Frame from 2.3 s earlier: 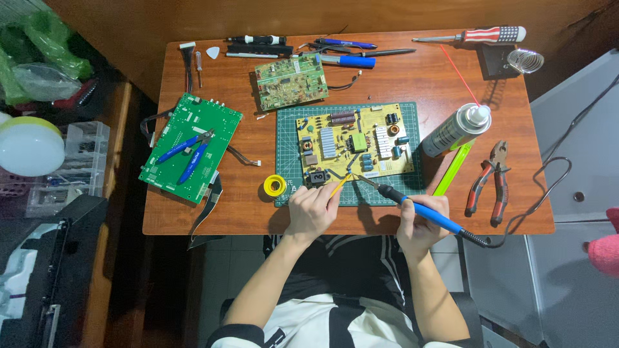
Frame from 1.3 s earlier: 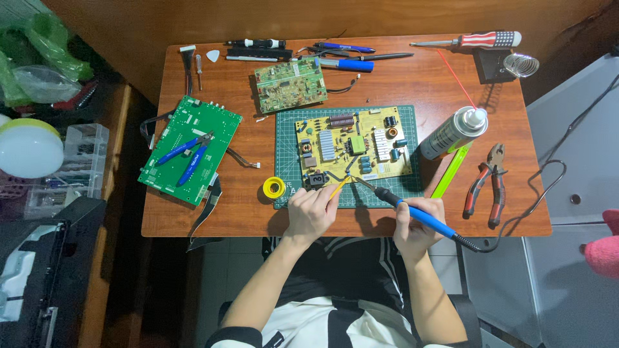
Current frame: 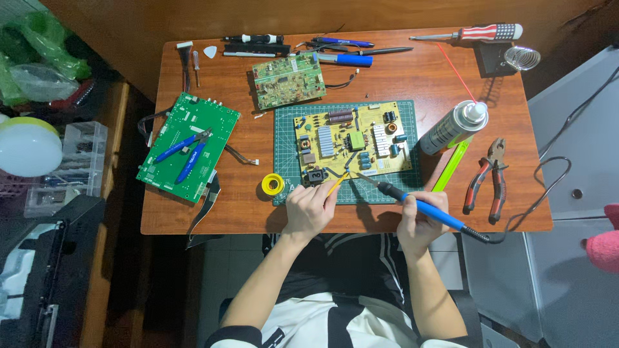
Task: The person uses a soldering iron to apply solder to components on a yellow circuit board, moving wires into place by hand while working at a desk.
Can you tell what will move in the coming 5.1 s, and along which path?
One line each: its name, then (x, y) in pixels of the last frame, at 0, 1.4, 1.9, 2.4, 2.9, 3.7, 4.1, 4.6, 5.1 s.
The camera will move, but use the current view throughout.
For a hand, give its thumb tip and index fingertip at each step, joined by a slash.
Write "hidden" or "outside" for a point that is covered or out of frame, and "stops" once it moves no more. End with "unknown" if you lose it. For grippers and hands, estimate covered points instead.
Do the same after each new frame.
blue soldering iron: (420, 206) (417, 204) (417, 204) (417, 205) (418, 204) (421, 200) (421, 199) (422, 196) (424, 193)
yellow tweezers: (336, 185) (335, 184) (335, 185) (334, 185) (327, 183) (324, 178) stops
left hand: (335, 187)/(335, 185) (337, 186)/(336, 184) (337, 186)/(335, 184) (336, 187)/(334, 185) (332, 183)/(331, 180) (329, 177)/(325, 177) stops

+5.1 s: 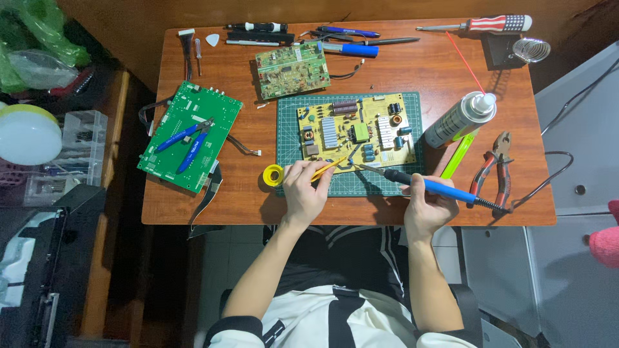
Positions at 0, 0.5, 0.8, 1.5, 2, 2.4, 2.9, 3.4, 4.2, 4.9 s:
blue soldering iron: (428, 186) (426, 187) (425, 189) (425, 190) (427, 189) (427, 188) (428, 186) (438, 191) (426, 191) (421, 196)
yellow tweezers: (327, 168) (327, 169) (327, 169) (335, 139) (342, 140) stops
left hand: (332, 168)/(328, 166) (332, 169)/(328, 167) (334, 167)/(330, 166) (343, 156)/(346, 152) (349, 157)/(348, 157) stops
right hand: (413, 174)/(419, 178) (413, 175)/(418, 179) (414, 176)/(417, 181) (415, 178)/(417, 180) (415, 177)/(418, 180) (413, 176)/(416, 179) (414, 174)/(417, 178) (433, 179)/(433, 183) (416, 182)/(418, 182) (410, 188)/(411, 185)

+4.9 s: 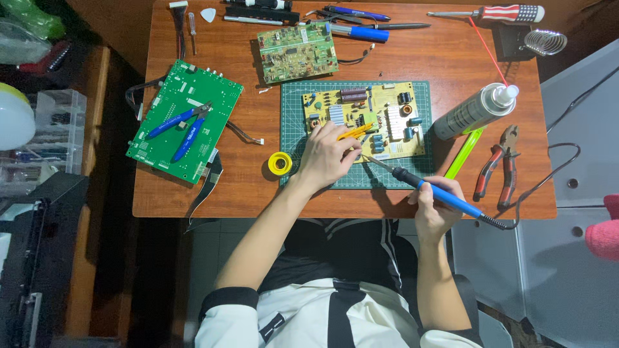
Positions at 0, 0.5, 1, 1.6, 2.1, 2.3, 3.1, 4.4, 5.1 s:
blue soldering iron: (434, 190) (432, 198) (429, 200) (420, 206) (415, 207) (413, 209) (412, 211) (411, 211) (423, 209)
right hand: (423, 182)/(424, 179) (422, 186)/(420, 184) (418, 193)/(424, 188) (407, 200)/(413, 196) (403, 203)/(407, 199) (404, 205)/(406, 201) (406, 208)/(405, 204) (404, 205)/(403, 203) (412, 205)/(416, 200)

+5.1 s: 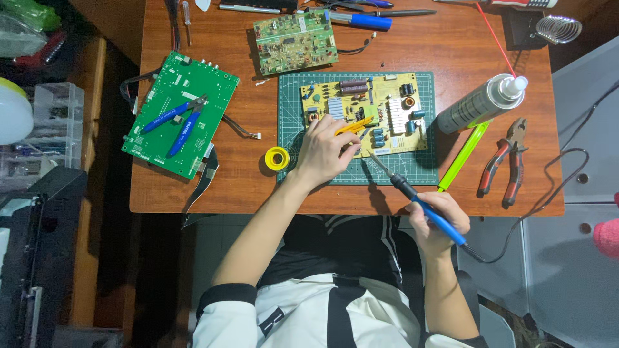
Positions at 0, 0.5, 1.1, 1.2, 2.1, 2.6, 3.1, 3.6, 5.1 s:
blue soldering iron: (423, 207) (422, 202) (423, 199) (424, 200) (428, 198) (431, 198) (423, 199) (411, 208) (434, 206)
right hand: (412, 202)/(415, 198) (409, 196)/(414, 192) (409, 194)/(414, 188) (410, 194)/(416, 188) (411, 193)/(416, 186) (416, 192)/(420, 184) (408, 194)/(414, 187) (400, 204)/(404, 199) (419, 201)/(425, 194)

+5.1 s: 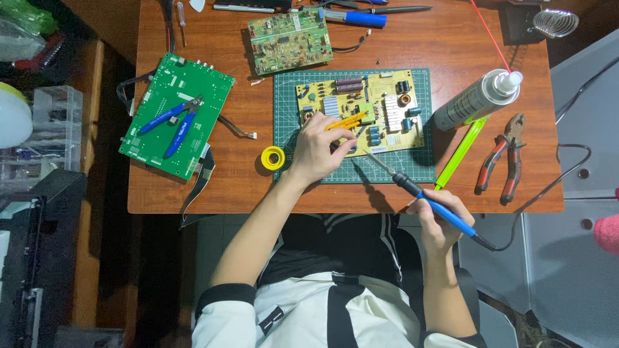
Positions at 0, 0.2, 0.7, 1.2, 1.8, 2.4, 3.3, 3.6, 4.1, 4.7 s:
blue soldering iron: (430, 203) (420, 201) (414, 198) stops
right hand: (415, 199)/(421, 191) (405, 199)/(411, 192) (400, 195)/(403, 188) (401, 194)/(404, 185) (406, 194)/(410, 186) stops

